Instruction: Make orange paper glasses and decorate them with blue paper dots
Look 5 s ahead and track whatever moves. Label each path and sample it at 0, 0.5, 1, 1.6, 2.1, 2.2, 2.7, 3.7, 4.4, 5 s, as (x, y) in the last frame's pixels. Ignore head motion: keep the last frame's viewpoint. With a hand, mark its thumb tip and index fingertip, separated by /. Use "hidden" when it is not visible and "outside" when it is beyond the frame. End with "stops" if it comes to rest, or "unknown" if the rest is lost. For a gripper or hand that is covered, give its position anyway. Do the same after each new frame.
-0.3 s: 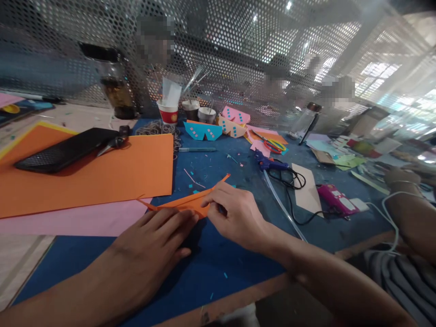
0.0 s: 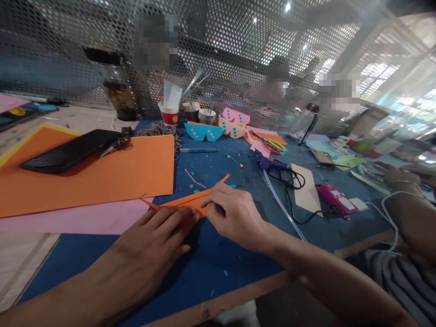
left hand: (184, 238)/(198, 220) (185, 238)/(200, 219) (186, 240)/(201, 223) (186, 240)/(200, 220) (186, 236)/(197, 219) (186, 236)/(197, 217) (188, 235)/(195, 222) (182, 233)/(194, 217) (179, 235)/(190, 229) (179, 235)/(191, 228)
right hand: (213, 203)/(202, 208) (212, 204)/(202, 209) (211, 204)/(202, 209) (211, 206)/(202, 210) (207, 211)/(199, 216) (207, 211)/(201, 217) (198, 222)/(204, 225) (203, 216)/(200, 219) (201, 216)/(199, 218) (202, 214)/(196, 214)

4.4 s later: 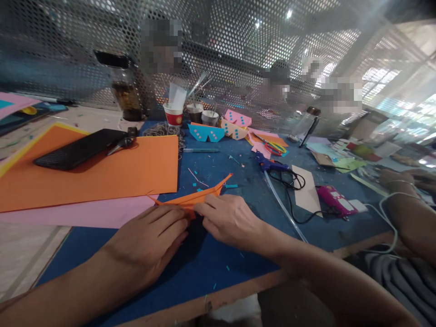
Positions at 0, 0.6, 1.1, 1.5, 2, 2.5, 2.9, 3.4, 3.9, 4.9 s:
orange folded paper glasses: (195, 201) (194, 200) (195, 201) (195, 201) (194, 201) (195, 202) (195, 203) (194, 206) (195, 207) (205, 212)
left hand: (183, 231)/(193, 226) (183, 231)/(194, 225) (181, 228)/(191, 225) (181, 228)/(191, 225) (180, 227)/(191, 224) (168, 220)/(191, 221) (169, 221)/(191, 220) (172, 223)/(191, 219) (175, 224)/(191, 220) (178, 216)/(190, 220)
right hand: (204, 214)/(202, 215) (204, 212)/(198, 211) (206, 212)/(201, 215) (208, 214)/(206, 222) (210, 213)/(204, 219) (210, 209)/(203, 212) (204, 215)/(199, 214) (204, 215)/(200, 215) (201, 221)/(201, 217) (246, 170)/(236, 168)

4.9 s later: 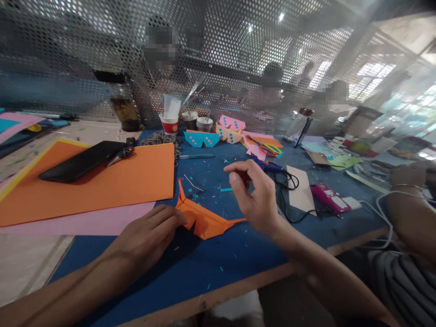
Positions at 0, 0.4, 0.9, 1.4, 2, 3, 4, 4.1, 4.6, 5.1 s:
left hand: (174, 222)/(186, 225) (181, 221)/(190, 222) (176, 222)/(188, 220) (177, 217)/(186, 218) (179, 215)/(187, 215) (181, 220)/(186, 219) (182, 212)/(179, 219) stops
right hand: (234, 175)/(225, 175) (223, 177)/(217, 178) (250, 183)/(248, 185) (281, 210)/(283, 211) (267, 198)/(266, 200) (196, 212)/(191, 216) (193, 212)/(192, 216) (193, 212)/(193, 215) (190, 215)/(194, 215) (190, 215)/(193, 215)

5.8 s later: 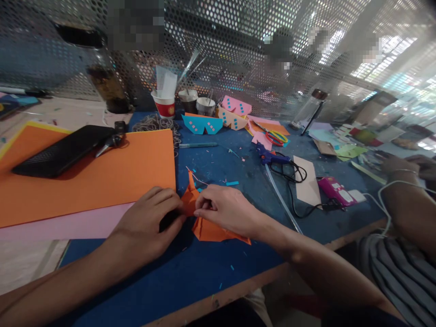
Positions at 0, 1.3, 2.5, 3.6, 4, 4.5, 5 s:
left hand: (184, 211)/(184, 217) (183, 209)/(182, 216) (172, 229)/(187, 219) (173, 236)/(190, 227) (173, 239)/(190, 228) (174, 236)/(193, 227) (177, 236)/(196, 228)

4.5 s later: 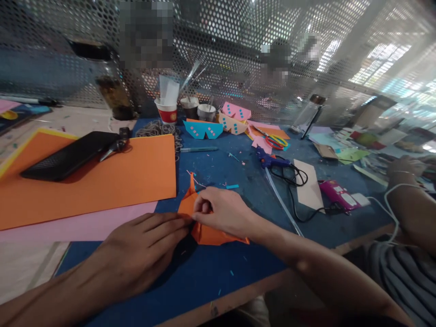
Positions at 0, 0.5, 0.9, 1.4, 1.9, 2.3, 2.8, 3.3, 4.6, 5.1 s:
orange folded paper glasses: (201, 219) (202, 218) (201, 218) (202, 218) (201, 218) (201, 219) (201, 218) (201, 218) (206, 218) (207, 198)
left hand: (173, 240)/(192, 231) (176, 240)/(195, 232) (176, 238)/(194, 232) (177, 233)/(193, 232) (174, 242)/(191, 233) (178, 237)/(189, 231) (174, 234)/(185, 228) (173, 232)/(186, 226) (179, 234)/(195, 229) (167, 214)/(173, 207)
right hand: (196, 215)/(198, 215) (196, 216)/(197, 212) (200, 214)/(198, 212) (199, 215)/(198, 213) (198, 215)/(197, 213) (198, 215)/(198, 212) (197, 214)/(197, 213) (197, 214)/(198, 213) (202, 203)/(206, 203) (207, 184)/(204, 182)

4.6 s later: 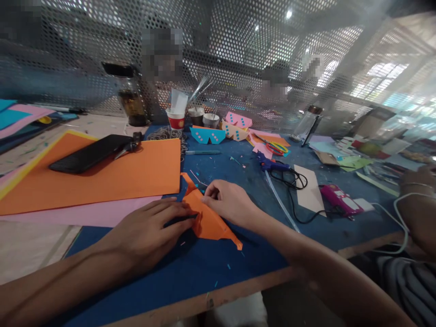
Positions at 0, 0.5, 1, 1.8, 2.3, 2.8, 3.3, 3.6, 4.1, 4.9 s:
orange folded paper glasses: (206, 213) (207, 192) (198, 202) (191, 203) (191, 199) (192, 188) (207, 170) (205, 176) (201, 188) (191, 181)
left hand: (180, 226)/(194, 223) (170, 203)/(176, 198) (177, 200)/(177, 211) (183, 207)/(180, 215) (176, 196)/(170, 211) (170, 189)/(170, 203) (172, 189)/(168, 202) (174, 190)/(169, 203) (180, 196)/(174, 208) (172, 189)/(167, 199)
right hand: (202, 199)/(207, 199) (208, 179)/(205, 177) (201, 188)/(198, 189) (194, 196)/(194, 188) (195, 197)/(189, 178) (208, 184)/(192, 183) (217, 171)/(211, 164) (213, 172)/(209, 171) (206, 179)/(200, 182) (218, 171)/(218, 168)

